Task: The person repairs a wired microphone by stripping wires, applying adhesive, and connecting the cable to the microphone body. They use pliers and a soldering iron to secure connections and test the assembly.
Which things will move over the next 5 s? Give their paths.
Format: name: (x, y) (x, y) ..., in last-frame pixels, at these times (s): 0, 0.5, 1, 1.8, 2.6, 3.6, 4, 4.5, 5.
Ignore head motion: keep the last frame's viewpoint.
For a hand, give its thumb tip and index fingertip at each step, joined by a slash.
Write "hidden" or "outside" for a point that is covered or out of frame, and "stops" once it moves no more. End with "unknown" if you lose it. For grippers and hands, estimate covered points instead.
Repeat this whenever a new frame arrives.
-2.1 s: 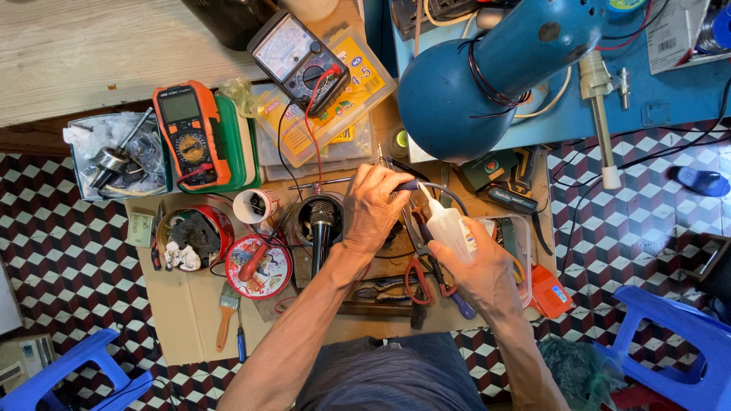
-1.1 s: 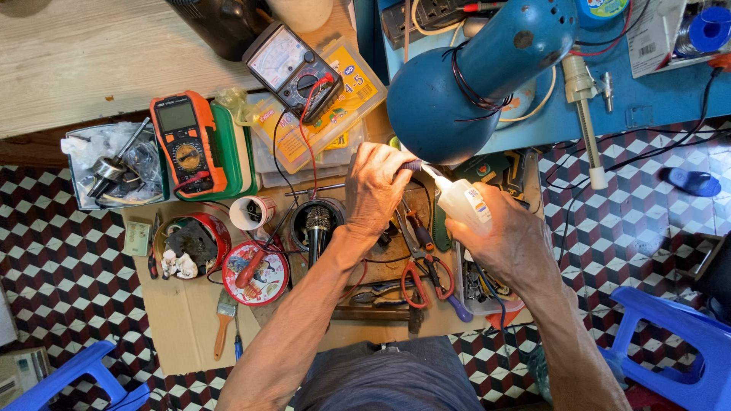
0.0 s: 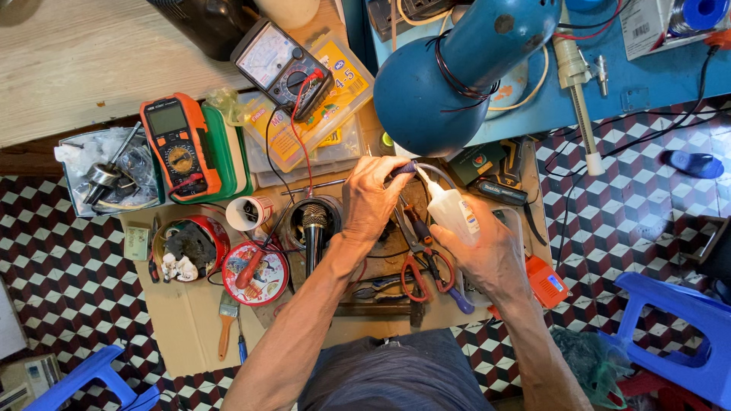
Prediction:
white plastic glue bottle: (451, 213) (453, 211) (456, 210) (456, 213) (472, 232) (588, 210) (574, 111) (558, 91) (558, 91)
dark cable with metal XLR connector: (403, 169) (403, 171) (405, 171) (407, 173) (416, 189) (409, 191) (399, 197) (396, 205) (389, 219)
left hand: (411, 173)/(406, 163) (412, 175)/(407, 165) (411, 175)/(406, 169) (411, 178)/(408, 166) (413, 198)/(414, 187) (412, 197)/(400, 181) (401, 201)/(387, 186) (394, 211)/(387, 196) (384, 229)/(383, 211)
right hand: (436, 231)/(458, 197) (439, 232)/(461, 196) (442, 230)/(464, 198) (440, 232)/(459, 198) (457, 250)/(473, 218) (588, 230)/(588, 189) (545, 119)/(588, 104) (471, 216)/(458, 217) (438, 196)/(439, 203)

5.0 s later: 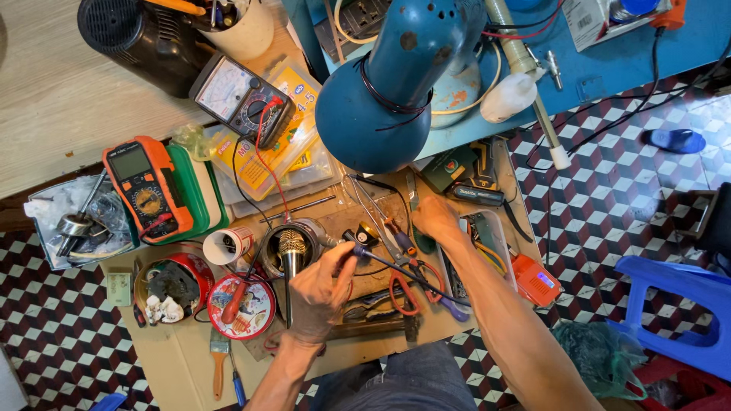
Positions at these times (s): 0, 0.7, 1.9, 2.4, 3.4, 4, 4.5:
dark cable with metal XLR connector: (358, 250) (350, 266) (347, 293) (345, 297) (349, 197) (383, 186) (380, 186)
long metal tweezers: (370, 208) (370, 208) (370, 208) (350, 194) (494, 305) (460, 186) (440, 168)
left hand: (354, 260)/(350, 244) (337, 258)/(338, 259) (334, 286)/(341, 280) (334, 291)/(338, 285) (327, 191)/(336, 197) (356, 156)/(365, 161) (364, 154)/(373, 160)
right hand: (415, 213)/(418, 220) (402, 216)/(406, 222) (409, 228)/(407, 231) (363, 207)/(362, 206) (442, 233)/(447, 227) (400, 171)/(409, 168) (399, 165)/(405, 151)

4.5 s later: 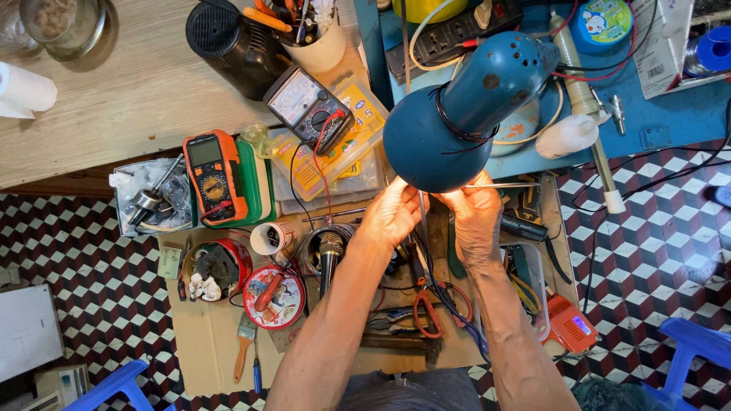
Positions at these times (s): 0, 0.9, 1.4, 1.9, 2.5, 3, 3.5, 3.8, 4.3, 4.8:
dark cable with metal XLR connector: (420, 200) (418, 193) (418, 188) (414, 187) (415, 186) (414, 185) (412, 181) (410, 181) (408, 181) (420, 194)
long metal tweezers: (493, 186) (487, 199) (479, 213) (482, 214) (482, 214) (484, 224) (479, 213) stops
right hand: (444, 181)/(452, 169) (436, 191)/(444, 185) (436, 198)/(442, 197) (440, 198)/(445, 195) (438, 198)/(443, 195) (442, 205)/(448, 202) (430, 209)/(437, 208) stops

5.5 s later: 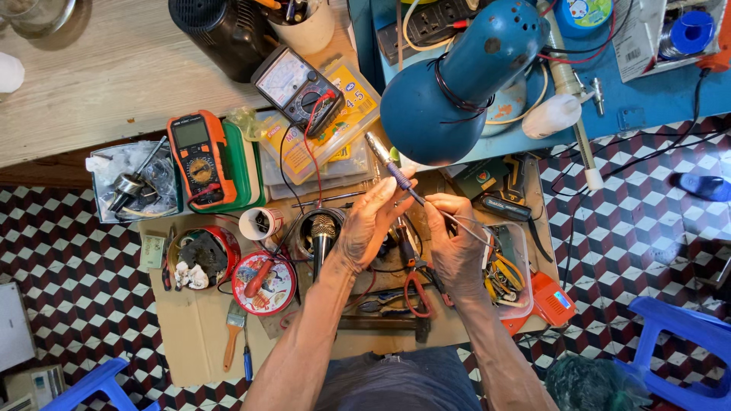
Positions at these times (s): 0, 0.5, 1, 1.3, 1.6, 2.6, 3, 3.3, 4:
dark cable with metal XLR connector: (400, 178) (368, 213) (392, 233) (396, 217) (403, 189) (401, 156) (401, 156) (403, 167) (437, 244)
long metal tweezers: (466, 225) (399, 205) stops
left hand: (388, 185)/(408, 172) (380, 226)/(385, 223) (393, 238)/(410, 231) (399, 223)/(415, 220) (402, 188)/(412, 190) (392, 153)/(400, 154) (402, 166)/(408, 153) (404, 177)/(409, 158) (435, 262)/(434, 238)
right hand: (428, 207)/(432, 203) (454, 230)/(459, 233) (487, 310)/(490, 301) (508, 335)/(508, 325) (483, 274)/(485, 263) (450, 193)/(452, 194) (437, 211)/(435, 210) (433, 229)/(435, 228) (471, 224)/(453, 216)

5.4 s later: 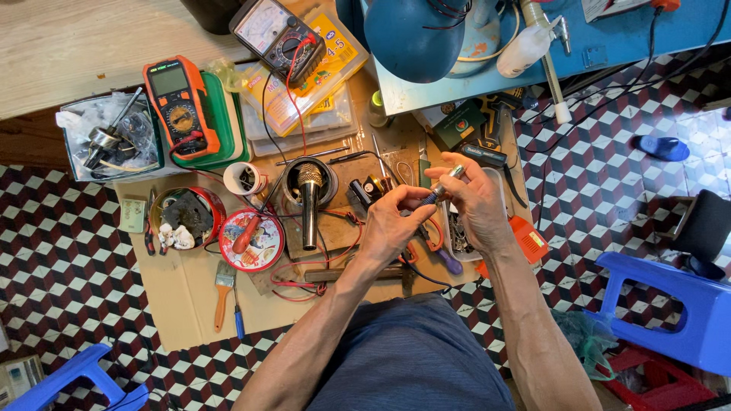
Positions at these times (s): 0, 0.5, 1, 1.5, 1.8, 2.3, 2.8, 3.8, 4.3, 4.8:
dark cable with metal XLR connector: (432, 196) (422, 204) (420, 217) (435, 234) (413, 230) (422, 225) (404, 202) (412, 180) (406, 174) (412, 171)
black microphone with metal mesh head: (310, 205) (310, 205) (310, 205) (310, 205) (309, 208) (316, 208) (339, 174) (351, 134) (346, 137) (347, 139)
left hand: (430, 209)/(426, 194) (425, 217)/(414, 207) (425, 226)/(414, 213) (321, 225)/(317, 224) (305, 209)/(318, 221) (317, 222)/(331, 227) (337, 163)/(350, 167) (352, 129)/(373, 138) (349, 129)/(367, 134) (348, 130)/(363, 135)
right hand: (447, 178)/(444, 155) (432, 198)/(431, 167) (416, 225)/(410, 203) (426, 220)/(418, 213) (407, 228)/(402, 245) (419, 239)/(420, 216) (405, 218)/(407, 198) (421, 176)/(403, 165) (419, 156)/(398, 160) (424, 153)/(397, 155)

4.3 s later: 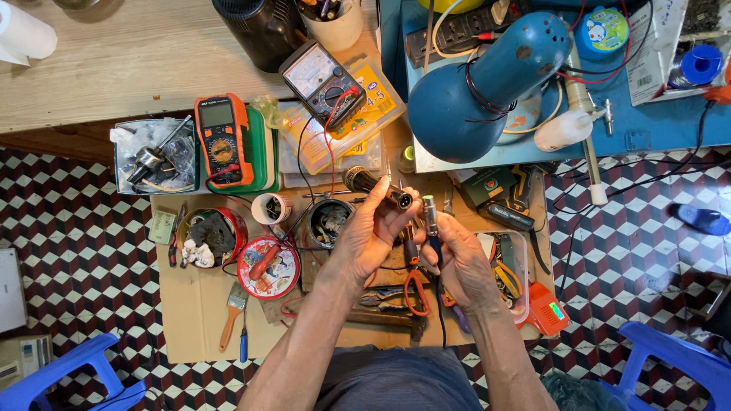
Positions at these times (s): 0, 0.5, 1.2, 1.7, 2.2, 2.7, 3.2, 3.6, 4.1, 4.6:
dark cable with metal XLR connector: (433, 234) (439, 232) (432, 236) (431, 234) (431, 239) (435, 248) (427, 245) (419, 242) (417, 248) (394, 268)
black microphone with metal mesh head: (378, 188) (378, 189) (374, 188) (372, 188) (367, 183) (366, 174) (362, 181) (357, 183) (360, 183) (339, 197)
left hand: (382, 182)/(398, 187) (381, 182)/(394, 187) (381, 183)/(396, 192) (378, 182)/(393, 190) (375, 182)/(392, 187) (378, 190)/(390, 187) (382, 194)/(391, 197) (383, 198)/(388, 201) (384, 202)/(390, 204) (342, 162)/(343, 174)
right hand: (447, 219)/(426, 219) (453, 217)/(426, 214) (442, 214)/(426, 218) (434, 216)/(422, 214) (435, 219)/(424, 218) (432, 223)/(424, 229) (411, 244)/(418, 230) (407, 243)/(414, 233) (404, 245)/(409, 236) (380, 272)/(388, 261)

